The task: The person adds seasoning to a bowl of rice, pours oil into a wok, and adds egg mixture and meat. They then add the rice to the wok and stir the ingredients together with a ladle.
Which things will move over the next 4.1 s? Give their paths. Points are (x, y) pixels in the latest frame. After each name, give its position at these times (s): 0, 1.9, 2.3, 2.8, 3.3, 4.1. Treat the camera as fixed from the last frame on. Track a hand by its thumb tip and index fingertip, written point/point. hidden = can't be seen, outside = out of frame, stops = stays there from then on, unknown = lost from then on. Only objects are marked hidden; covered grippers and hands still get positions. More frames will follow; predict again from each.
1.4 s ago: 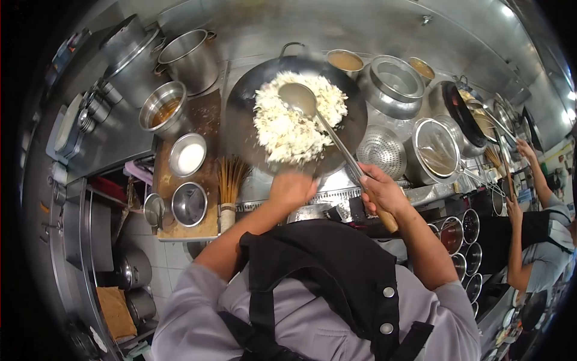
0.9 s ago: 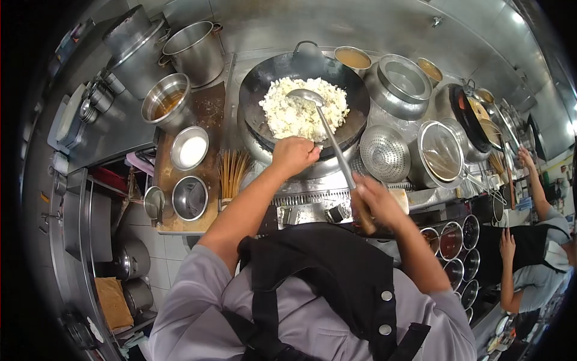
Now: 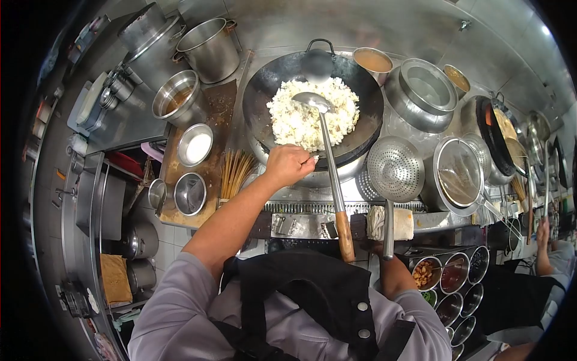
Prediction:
black wok with fried rice: (313, 106) (297, 109) (293, 106) (296, 106) (300, 106) (296, 115)
metal ladle with wooden handle: (332, 167) (350, 72) (353, 47) (325, 42) (390, 69) (340, 74)
left hand: (313, 157)/(299, 162) (309, 160)/(299, 164) (309, 159)/(300, 163) (308, 158)/(298, 163) (310, 160)/(298, 165) (312, 193)/(298, 196)
right hand: (366, 231)/(369, 229) (326, 46)/(334, 53) outside outside outside/(424, 10) outside/(350, 5)

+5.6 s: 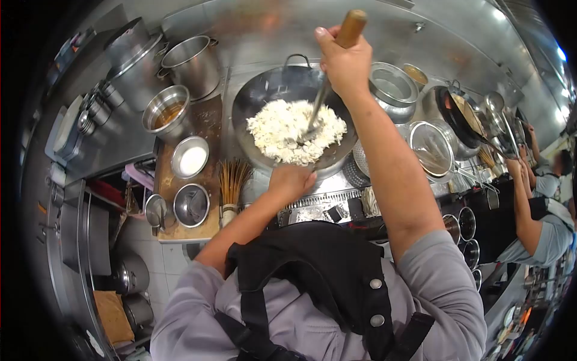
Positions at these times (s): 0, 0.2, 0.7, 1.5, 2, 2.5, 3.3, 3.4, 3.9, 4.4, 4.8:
black wok with fried rice: (294, 118) (296, 133) (296, 118) (296, 119) (294, 127) (291, 141) (293, 103) (294, 103) (311, 103) (322, 101) (319, 101)
metal ladle with wooden handle: (324, 88) (352, 49) (327, 89) (333, 89) (337, 74) (348, 47) (327, 73) (328, 68) (362, 80) (386, 67) (358, 61)
left hand: (316, 181)/(302, 183) (313, 198)/(297, 201) (311, 176)/(298, 180) (316, 175)/(300, 179) (312, 193)/(298, 197) (307, 203)/(292, 205) (305, 149)/(297, 152) (305, 150)/(297, 151) (311, 150)/(300, 153) stops
right hand: (321, 21)/(331, 30) outside/(351, 1) (322, 20)/(331, 30) (330, 22)/(337, 33) (342, 15)/(346, 24) outside (342, 16)/(346, 25) (334, 18)/(342, 24) (349, 40)/(357, 47) (377, 32)/(378, 39) (353, 32)/(356, 37)

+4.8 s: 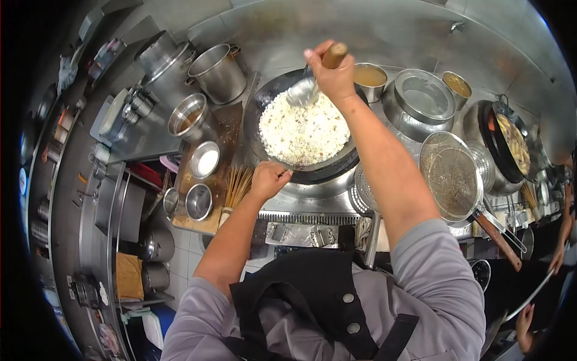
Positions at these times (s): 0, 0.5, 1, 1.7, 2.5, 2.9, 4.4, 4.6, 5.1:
black wok with fried rice: (304, 121) (304, 122) (292, 126) (274, 124) (284, 121) (287, 123) (275, 134) (274, 135) (272, 142)
metal ladle with wooden handle: (316, 79) (367, 95) (331, 130) (250, 113) (306, 78) (303, 129) (276, 112) (261, 121) (259, 108)
left hand: (291, 170)/(279, 175) (290, 170)/(279, 175) (285, 172)/(277, 176) (281, 173)/(272, 176) (283, 172)/(274, 175) (284, 173)/(277, 176) (287, 184)/(277, 188) (288, 186)/(277, 192) (276, 217)/(267, 216)
right hand: (303, 44)/(313, 49) (357, 48)/(368, 54) (336, 79)/(351, 85) (246, 75)/(258, 77) (297, 38)/(308, 43) (316, 77)/(330, 82) (273, 54)/(285, 59) (253, 59)/(266, 63) (257, 44)/(270, 52)

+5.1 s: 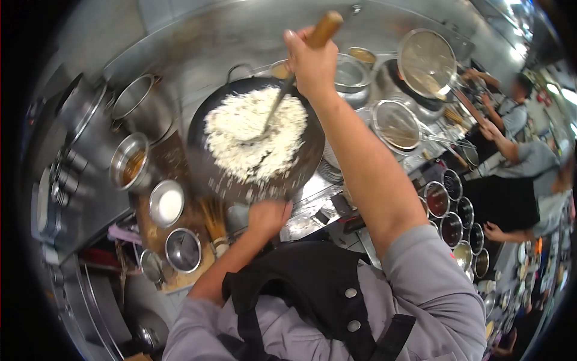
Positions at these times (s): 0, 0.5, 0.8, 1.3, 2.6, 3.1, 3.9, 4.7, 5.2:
black wok with fried rice: (256, 140) (253, 157) (252, 144) (253, 121) (250, 121) (255, 122) (253, 120) (258, 117) (258, 116)
metal ladle with wooden handle: (287, 87) (295, 68) (284, 90) (288, 62) (282, 85) (322, 81) (262, 89) (306, 62) (293, 63)
left hand: (292, 207)/(279, 214) (288, 223)/(273, 229) (289, 209)/(276, 216) (273, 166)/(263, 172) stops
right hand: (288, 28)/(297, 36) (297, 1)/(307, 8) (282, 27)/(290, 34) (281, 14)/(290, 19) (273, 47)/(280, 50) (323, 38)/(333, 42) (256, 54)/(265, 56) (309, 31)/(316, 35) (289, 27)/(297, 29)

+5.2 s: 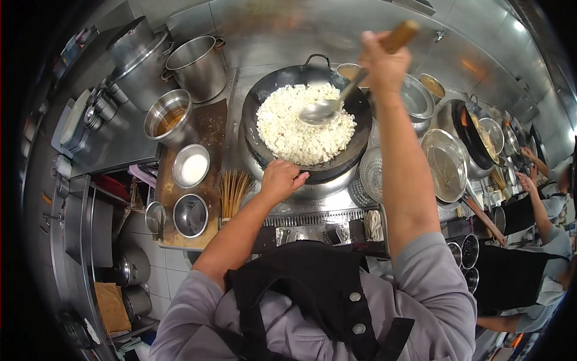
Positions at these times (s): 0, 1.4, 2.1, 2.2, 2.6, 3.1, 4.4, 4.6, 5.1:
black wok with fried rice: (307, 118) (295, 123) (299, 121) (298, 123) (303, 123) (310, 123) (306, 120) (299, 141) (297, 138)
metal ladle with wooden handle: (358, 79) (310, 100) (319, 89) (312, 102) (334, 111) (354, 113) (360, 118) (357, 112) (338, 131)
left hand: (307, 173)/(293, 175) (301, 175)/(291, 177) (302, 175)/(292, 176) (303, 175)/(292, 176) (304, 175)/(293, 177) (306, 175)/(295, 177) (313, 175)/(300, 180) (323, 197)/(306, 201) (311, 200)/(296, 202)
right hand: (365, 36)/(372, 42) (307, 61)/(319, 66) (314, 41)/(327, 48) (303, 71)/(313, 76) (334, 71)/(345, 76) (352, 74)/(362, 80) (363, 62)/(373, 69) (369, 53)/(378, 63) (348, 57)/(359, 64)

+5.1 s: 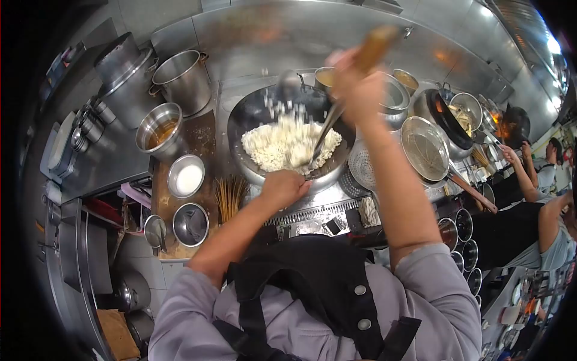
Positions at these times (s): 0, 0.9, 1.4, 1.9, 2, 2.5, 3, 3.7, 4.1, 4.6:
black wok with fried rice: (291, 133) (287, 135) (285, 159) (285, 151) (284, 139) (286, 121) (283, 117) (286, 115) (286, 117) (292, 116)
metal ladle with wooden handle: (334, 113) (321, 109) (341, 76) (344, 83) (318, 119) (368, 36) (300, 90) (311, 69) (311, 99) (350, 109)
left hand: (310, 187)/(296, 192) (309, 200)/(295, 205) (304, 224)/(290, 226) (303, 212)/(285, 215) (308, 192)/(292, 196) (298, 169)/(288, 171) stops
right hand: (337, 53)/(345, 58) (324, 55)/(333, 64) (345, 18)/(349, 29) (336, 17)/(346, 29) (312, 53)/(323, 64) outside (296, 52)/(305, 54) (305, 34)/(312, 40) (310, 62)/(316, 69) (343, 77)/(351, 81)

